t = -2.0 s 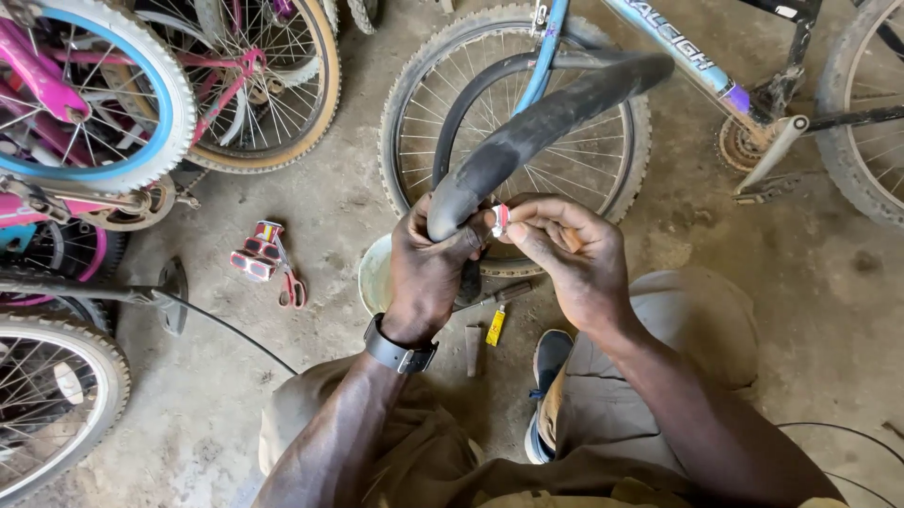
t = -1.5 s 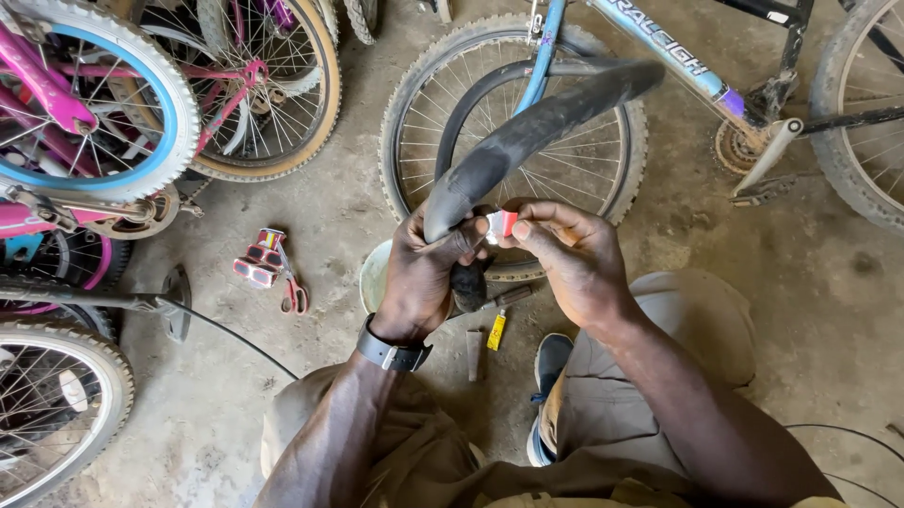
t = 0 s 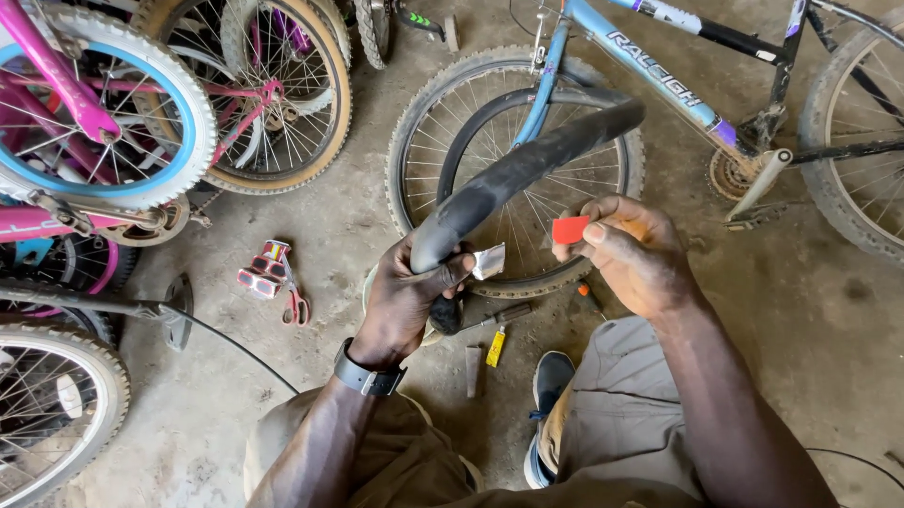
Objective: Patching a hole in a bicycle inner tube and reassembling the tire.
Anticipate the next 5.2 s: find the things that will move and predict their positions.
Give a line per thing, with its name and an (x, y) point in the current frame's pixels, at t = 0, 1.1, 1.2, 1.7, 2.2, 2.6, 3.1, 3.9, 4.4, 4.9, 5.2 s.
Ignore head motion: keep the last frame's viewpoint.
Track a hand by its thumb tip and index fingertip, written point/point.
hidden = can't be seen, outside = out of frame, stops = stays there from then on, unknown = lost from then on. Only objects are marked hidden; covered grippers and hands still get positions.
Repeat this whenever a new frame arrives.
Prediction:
black rubber inner tube: (501, 179) (542, 173) (542, 175) (537, 197) (540, 203) (540, 203) (538, 189) (557, 176) (559, 179) (551, 177) (538, 169)
red and black tube patch: (569, 229) (559, 246) (554, 244) (540, 251) (530, 253) (526, 255) (512, 235) (514, 244) (504, 247) (501, 254) (486, 248)
left hand: (476, 262)/(454, 252) (499, 307)/(496, 238) (501, 303)/(499, 237) (516, 319)/(508, 244) (527, 321)/(511, 250) (528, 323)/(511, 249) (518, 317)/(505, 243) (517, 298)/(505, 235) (488, 247)/(497, 257) (489, 245)/(490, 257) (471, 256)/(455, 249)
right hand: (592, 235)/(584, 224) (574, 276)/(591, 262) (563, 275)/(586, 265) (543, 281)/(556, 281) (522, 280)/(539, 279) (518, 280)/(533, 281) (505, 279)/(497, 247) (518, 245)/(507, 257) (496, 252)/(499, 254) (505, 238)/(503, 246) (496, 226)/(492, 235)

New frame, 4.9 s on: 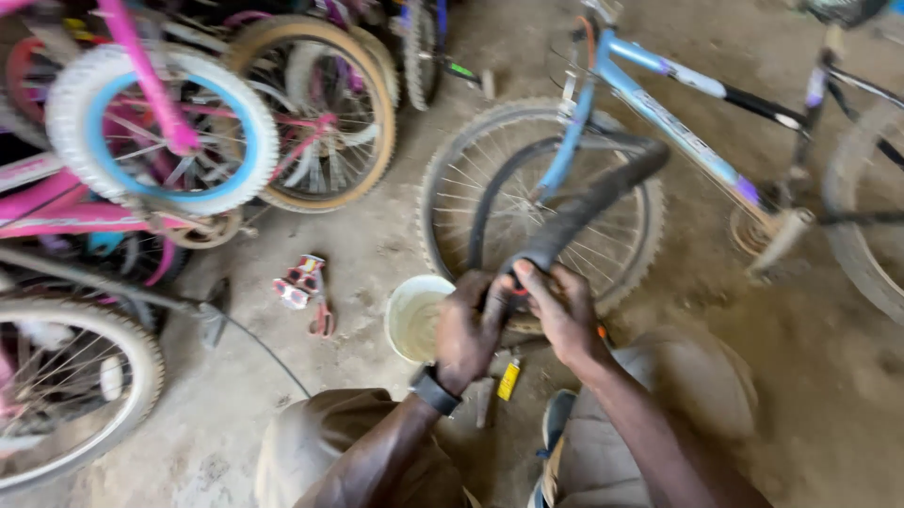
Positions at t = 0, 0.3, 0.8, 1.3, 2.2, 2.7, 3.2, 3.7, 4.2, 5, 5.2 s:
black rubber inner tube: (568, 220) (556, 212) (521, 220) (480, 190) (484, 186) (490, 186) (490, 203) (532, 214) (532, 205) (589, 228) (607, 242)
red and black tube patch: (517, 286) (503, 280) (488, 278) (444, 235) (440, 233) (444, 237) (445, 245) (484, 260) (486, 261) (523, 288) (538, 299)
silver foil patch backing: hidden hidden hidden (505, 300) (517, 292) (491, 274) (526, 308) (526, 308) (526, 308) hidden hidden
left hand: (507, 277)/(507, 288) (490, 285)/(476, 278) (465, 287)/(470, 276) (440, 244)/(437, 237) (435, 242)/(432, 240) (438, 247)/(440, 240) (440, 255)/(442, 249) (482, 263)/(484, 279) (492, 274)/(485, 269) (537, 298)/(534, 299) (544, 310)/(541, 317)
right hand: (522, 271)/(520, 279) (514, 260)/(510, 268) (497, 250)/(496, 273) (497, 275)/(504, 284) (514, 293)/(520, 291) (492, 279)/(496, 277) (548, 275)/(541, 272) (497, 255)/(497, 274) (495, 257)/(499, 263) (515, 270)/(526, 285) (536, 287)/(538, 302)

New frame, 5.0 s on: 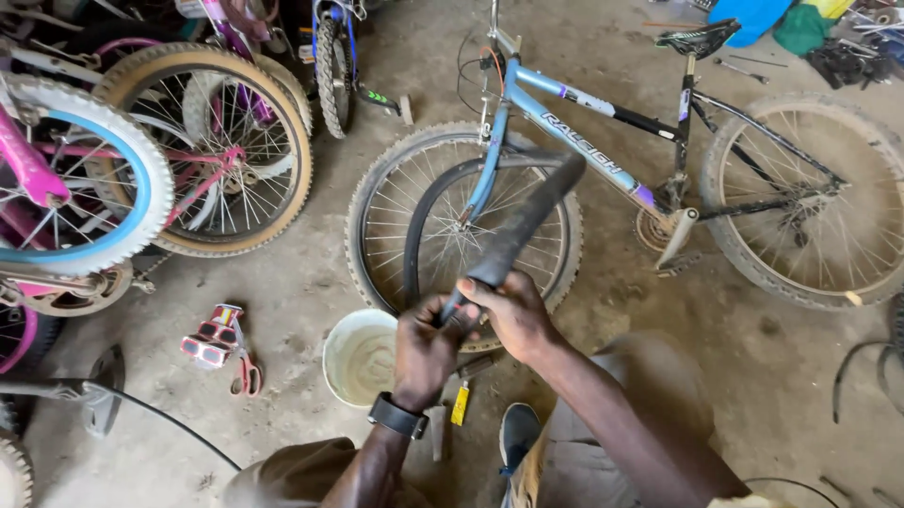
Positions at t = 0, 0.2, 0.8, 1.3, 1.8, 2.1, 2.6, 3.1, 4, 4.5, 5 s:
black rubber inner tube: (517, 233) (538, 245) (534, 239) (534, 246) (539, 244) (533, 235) (503, 239) (521, 220) (520, 216) (523, 242) (574, 291)
red and black tube patch: (463, 299) (481, 308) (475, 316) (488, 316) (490, 308) (492, 302) hidden hidden hidden (512, 292) (508, 303)
left hand: (478, 306)/(475, 308) (486, 318)/(483, 325) (483, 318)/(474, 322) (491, 325)/(481, 341) (482, 315)/(483, 351) (467, 328)/(466, 328) (433, 324)/(449, 340) (468, 310)/(464, 326) (469, 300)/(456, 320) (475, 402)/(467, 379) (482, 299)/(506, 273)
right hand: (453, 282)/(465, 296) (475, 296)/(479, 311) (470, 299)/(473, 312) (476, 303)/(484, 311) (475, 297)/(481, 307) (490, 295)/(487, 297) (453, 299)/(440, 302) (472, 288)/(465, 289) (459, 272)/(470, 279) (518, 204)/(521, 210) (657, 228)/(649, 233)

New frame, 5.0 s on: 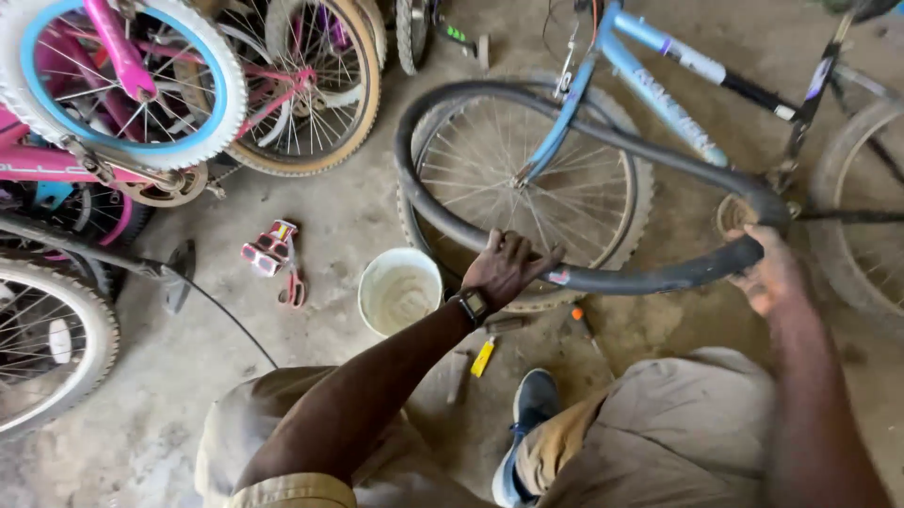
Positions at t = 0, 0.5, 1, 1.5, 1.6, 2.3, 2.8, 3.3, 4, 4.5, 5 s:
black rubber inner tube: (636, 281) (609, 342) (431, 216) stops
red and black tube patch: (559, 277) (535, 318) (500, 313) stops
grey floor pump with hose: (78, 247) (78, 247) (78, 247) (78, 247) outside (5, 306) (201, 307) (311, 388) (349, 407) (346, 403) (329, 384)
left hand: (531, 265)/(563, 244) (510, 304)/(534, 277) (325, 303)/(333, 278) (15, 210)/outside outside outside (126, 239)/outside (313, 306)/(282, 300) (358, 353)/(350, 355) (475, 373)/(479, 366) (511, 333)/(497, 335)
right hand: (757, 231)/(746, 235) (717, 282)/(705, 292) (494, 211)/(484, 206) (416, 342)/(400, 333) (422, 338)/(413, 331) (277, 324)/(284, 317) (397, 290)/(378, 269) (482, 299)/(477, 284) (545, 301)/(534, 295) (584, 326)/(580, 323) (548, 279)/(561, 277)

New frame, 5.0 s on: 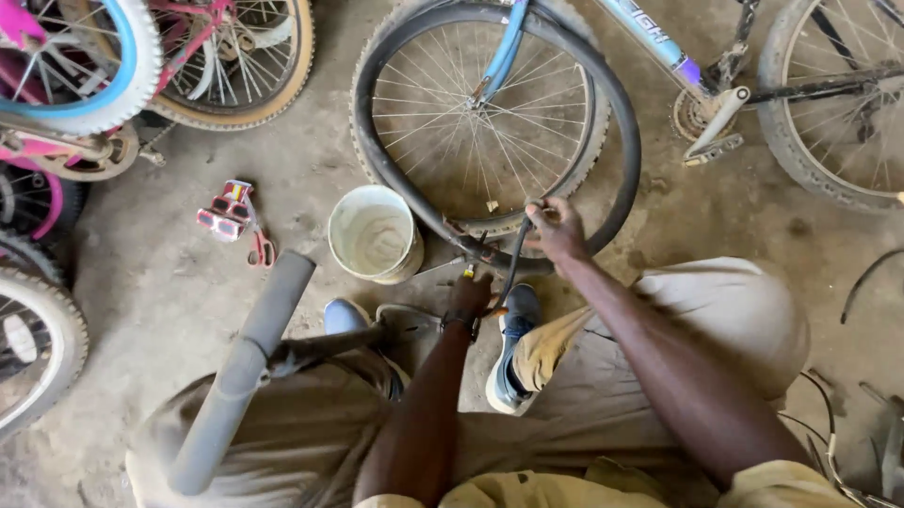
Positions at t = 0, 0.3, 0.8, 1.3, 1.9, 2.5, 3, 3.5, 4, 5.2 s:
black rubber inner tube: (393, 172) (393, 194) (389, 195) (363, 169) (360, 153) (355, 164) (332, 157) (295, 163) (224, 203) (286, 181)
red and black tube patch: (459, 234) (446, 240) (440, 240) (406, 207) (399, 191) (395, 203) (370, 209) (322, 216) (262, 237) (132, 113)
grey floor pump with hose: (322, 347) (317, 374) (327, 373) (324, 375) (316, 371) (304, 381) (289, 377) (289, 377) (261, 379) (226, 335)
white plastic bucket: (374, 233) (374, 233) (374, 233) (374, 233) (374, 233) (374, 233) (374, 233) (374, 233) (377, 243) (254, 165)
left hand: (494, 276)/(480, 281) (479, 260)/(459, 268) (479, 259)/(477, 256) (447, 232)/(442, 240) (439, 221)/(435, 237) (440, 230)/(441, 227) (409, 233)/(401, 238) (397, 272)/(373, 214) (229, 382)/(210, 341) (232, 324)/(249, 302)
right hand: (529, 207)/(541, 205) (506, 241)/(512, 231) (488, 244)/(490, 234) (473, 234)/(468, 214) (457, 232)/(454, 205) (469, 210)/(452, 213) (479, 228)/(472, 238) (393, 210)/(388, 214) (387, 269)/(393, 278) (281, 180)/(289, 186)

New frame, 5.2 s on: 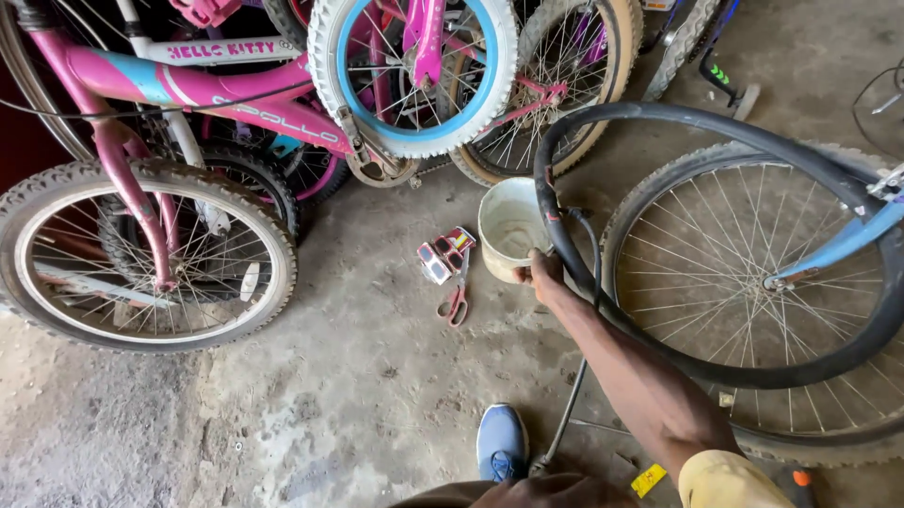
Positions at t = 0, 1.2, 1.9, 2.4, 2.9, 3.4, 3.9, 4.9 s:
grey floor pump with hose: (544, 477) outside hidden outside outside outside outside outside
white plastic bucket: (518, 229) (579, 365) stops
left hand: (597, 507)/(614, 485) outside outside unknown
right hand: (535, 254)/(535, 260) outside unknown

